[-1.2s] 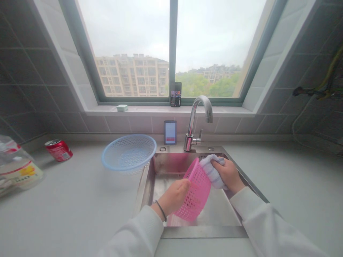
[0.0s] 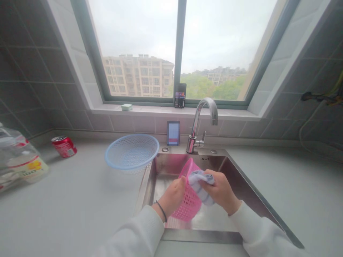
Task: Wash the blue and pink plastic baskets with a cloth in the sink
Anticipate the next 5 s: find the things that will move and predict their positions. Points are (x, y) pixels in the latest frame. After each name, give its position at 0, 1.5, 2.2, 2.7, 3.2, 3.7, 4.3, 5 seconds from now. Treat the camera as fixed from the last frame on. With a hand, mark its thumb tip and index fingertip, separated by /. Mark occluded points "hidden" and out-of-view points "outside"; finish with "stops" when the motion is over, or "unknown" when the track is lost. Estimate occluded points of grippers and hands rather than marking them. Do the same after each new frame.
pink plastic basket: (188, 191) (196, 195) (197, 197) (195, 197) (195, 197) (197, 190) (192, 191) (190, 192)
striped white cloth: (200, 186) (214, 171) (221, 176) (217, 177) (216, 176) (219, 174) (213, 176) (209, 178)
left hand: (185, 176)/(194, 191) (199, 205)/(198, 200) (197, 205)/(197, 201) (197, 205)/(198, 202) (195, 201)/(195, 201) (194, 196)/(192, 202) (195, 192)/(193, 197) (194, 191)/(192, 197)
right hand: (197, 180)/(203, 187) (213, 161)/(216, 167) (217, 163)/(215, 169) (211, 163)/(211, 170) (211, 165)/(210, 169) (216, 163)/(213, 166) (210, 165)/(209, 169) (205, 167)/(208, 172)

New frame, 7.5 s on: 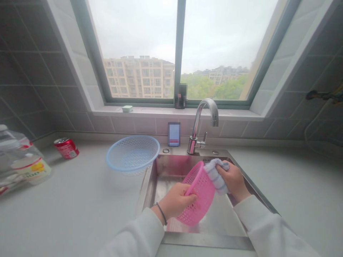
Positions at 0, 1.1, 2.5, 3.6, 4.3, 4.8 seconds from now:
pink plastic basket: (196, 193) (196, 192) (190, 190) (195, 190) (190, 190) (190, 190)
striped white cloth: (217, 175) (215, 175) (206, 184) (215, 174) (208, 179) (208, 181)
left hand: (195, 197)/(194, 202) (196, 195)/(194, 201) (192, 196)/(196, 185) (198, 195)/(193, 191) (196, 191)/(192, 190) (192, 184)/(191, 191)
right hand: (213, 165)/(217, 172) (213, 165)/(217, 172) (204, 172)/(210, 178) (213, 165)/(218, 172) (206, 170)/(212, 176) (207, 170)/(212, 177)

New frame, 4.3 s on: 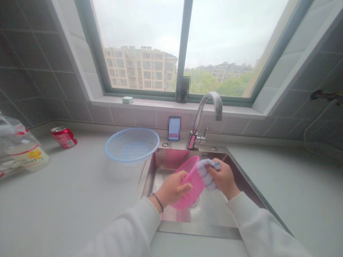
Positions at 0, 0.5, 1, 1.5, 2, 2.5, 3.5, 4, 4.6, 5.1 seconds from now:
striped white cloth: (207, 173) (207, 175) (204, 179) (207, 174) (201, 180) (200, 179) (198, 185) (206, 174) (211, 171) (210, 172)
left hand: (195, 184)/(191, 183) (191, 177)/(190, 184) (187, 174)/(187, 181) (187, 171)/(182, 181) (185, 170)/(181, 183) (186, 169)/(180, 182) (187, 170)/(181, 184) (188, 171)/(182, 184) (188, 173)/(183, 183) (187, 174)/(179, 183)
right hand: (206, 164)/(211, 171) (206, 164)/(211, 171) (203, 169)/(209, 176) (206, 164)/(210, 171) (200, 170)/(205, 176) (200, 168)/(204, 174) (199, 171)/(204, 177) (206, 164)/(210, 171) (211, 160)/(215, 168) (209, 162)/(214, 170)

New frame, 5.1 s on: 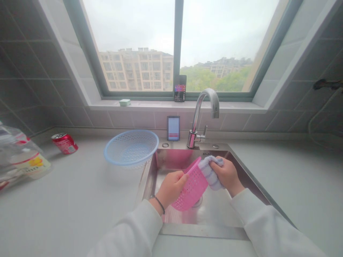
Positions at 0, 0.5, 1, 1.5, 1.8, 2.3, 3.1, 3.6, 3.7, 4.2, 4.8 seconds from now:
pink plastic basket: (191, 185) (190, 184) (188, 182) (186, 180) (189, 180) (188, 180) (190, 182) (186, 180) stops
striped white cloth: (211, 171) (207, 176) (204, 179) (201, 182) (207, 176) (202, 182) (210, 172) (202, 180) (199, 183) (209, 174) (208, 173)
right hand: (210, 161)/(215, 168) (206, 164)/(212, 171) (203, 167)/(209, 174) (200, 171)/(206, 176) (205, 166)/(211, 173) (202, 171)/(207, 177) (206, 163)/(211, 169) (201, 168)/(206, 173) (200, 170)/(206, 175) (208, 163)/(213, 170) (206, 163)/(211, 171)

